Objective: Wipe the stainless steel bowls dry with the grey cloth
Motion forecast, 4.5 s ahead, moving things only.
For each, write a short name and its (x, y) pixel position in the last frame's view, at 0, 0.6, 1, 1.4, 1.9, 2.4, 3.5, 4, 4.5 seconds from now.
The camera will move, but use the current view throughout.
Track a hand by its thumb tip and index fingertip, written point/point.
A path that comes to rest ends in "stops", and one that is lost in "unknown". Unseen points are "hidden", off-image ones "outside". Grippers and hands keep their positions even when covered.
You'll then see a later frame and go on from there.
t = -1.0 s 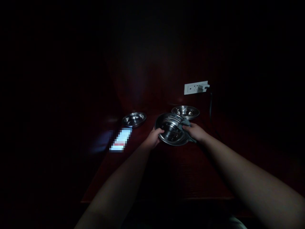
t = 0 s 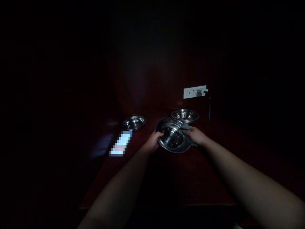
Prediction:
stainless steel bowl: (173, 135) (172, 131) (171, 133) (172, 137) (170, 133) (171, 134) (168, 132) (169, 130) (171, 133)
left hand: (163, 134)/(165, 129) (163, 129)/(162, 124) (163, 133)/(163, 128) (162, 130)/(166, 130) (162, 134)/(164, 131) (160, 129)/(164, 129) (158, 127)/(160, 124) (162, 131)/(160, 125) (158, 127)/(164, 128)

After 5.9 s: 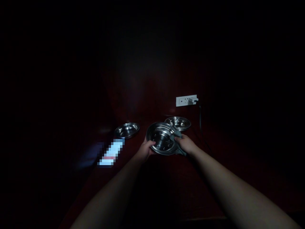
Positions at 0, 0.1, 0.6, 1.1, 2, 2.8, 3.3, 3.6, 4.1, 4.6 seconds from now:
left hand: (156, 143)/(153, 134) (154, 143)/(154, 135) (153, 140)/(157, 139) (156, 140)/(155, 135) (156, 141)/(155, 135) (151, 136)/(156, 134) (153, 137)/(156, 135) (152, 138)/(159, 139) (150, 135)/(156, 134) (154, 139)/(154, 135)

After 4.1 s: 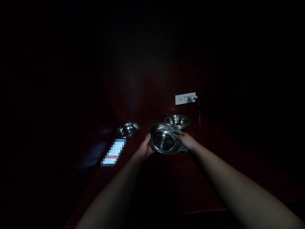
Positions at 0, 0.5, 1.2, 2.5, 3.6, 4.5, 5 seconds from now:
left hand: (151, 133)/(157, 132) (155, 137)/(155, 133) (157, 138)/(152, 129) (158, 141)/(154, 130) (156, 141)/(155, 130) (161, 139)/(156, 130) (155, 142)/(156, 136)

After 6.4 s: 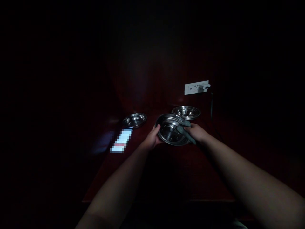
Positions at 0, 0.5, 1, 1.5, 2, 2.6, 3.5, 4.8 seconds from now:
stainless steel bowl: (173, 130) (172, 130) (173, 132) (175, 137) (173, 133) (172, 131) (174, 129) (173, 131)
left hand: (160, 125)/(163, 122) (164, 129)/(162, 123) (162, 129)/(163, 125) (161, 130)/(166, 133) (156, 123)/(167, 126) (162, 131)/(163, 126) (158, 124)/(164, 124) (162, 130)/(164, 127)

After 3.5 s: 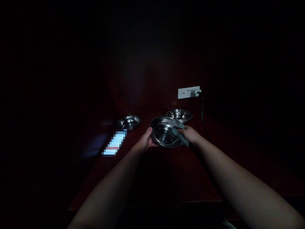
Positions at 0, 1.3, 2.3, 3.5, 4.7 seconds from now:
left hand: (152, 127)/(158, 127) (156, 133)/(158, 129) (155, 129)/(158, 127) (157, 132)/(157, 128) (158, 131)/(155, 124)

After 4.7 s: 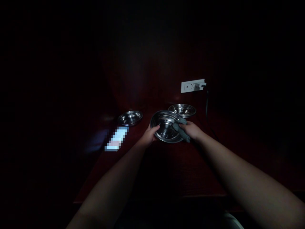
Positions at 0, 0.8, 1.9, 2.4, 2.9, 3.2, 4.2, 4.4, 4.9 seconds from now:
stainless steel bowl: (168, 127) (170, 135) (169, 134) (171, 139) (169, 133) (168, 127) (171, 137) stops
left hand: (160, 126)/(157, 120) (158, 129)/(161, 129) (157, 129)/(161, 130) (156, 124)/(165, 131) (153, 122)/(164, 126) (160, 127)/(159, 122) (157, 130)/(161, 133) (157, 128)/(162, 132) (157, 127)/(162, 131)
right hand: (179, 126)/(177, 125) (179, 129)/(176, 128) (178, 129)/(175, 128) (177, 131)/(174, 131) (178, 129)/(175, 128) (180, 126)/(178, 126) (178, 130)/(175, 130) (178, 129)/(176, 129) (178, 127)/(176, 128)

